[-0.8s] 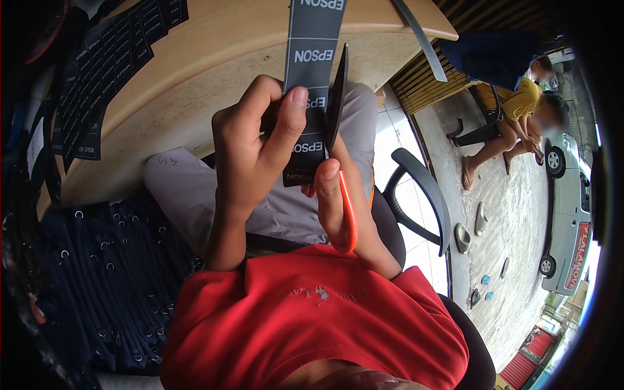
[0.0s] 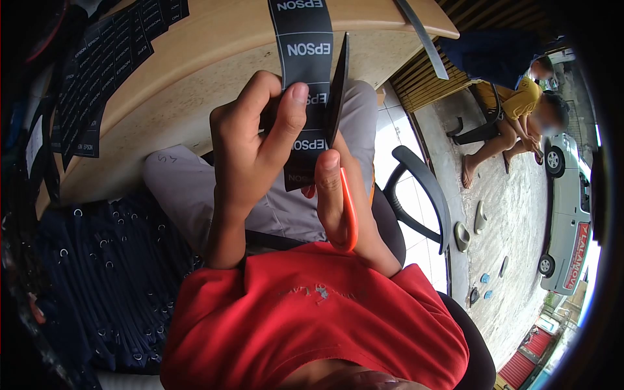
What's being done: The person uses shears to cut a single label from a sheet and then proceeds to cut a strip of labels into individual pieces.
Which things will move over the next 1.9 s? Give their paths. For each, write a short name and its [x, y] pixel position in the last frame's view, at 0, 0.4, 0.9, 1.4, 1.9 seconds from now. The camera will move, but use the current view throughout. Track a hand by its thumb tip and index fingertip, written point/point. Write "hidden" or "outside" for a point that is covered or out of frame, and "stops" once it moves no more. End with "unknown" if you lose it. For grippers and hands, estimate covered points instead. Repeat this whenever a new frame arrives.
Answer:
right hand: [319, 147]/[309, 153] [314, 146]/[308, 157] [307, 146]/[308, 160] [306, 146]/[307, 165] [306, 146]/[308, 169]

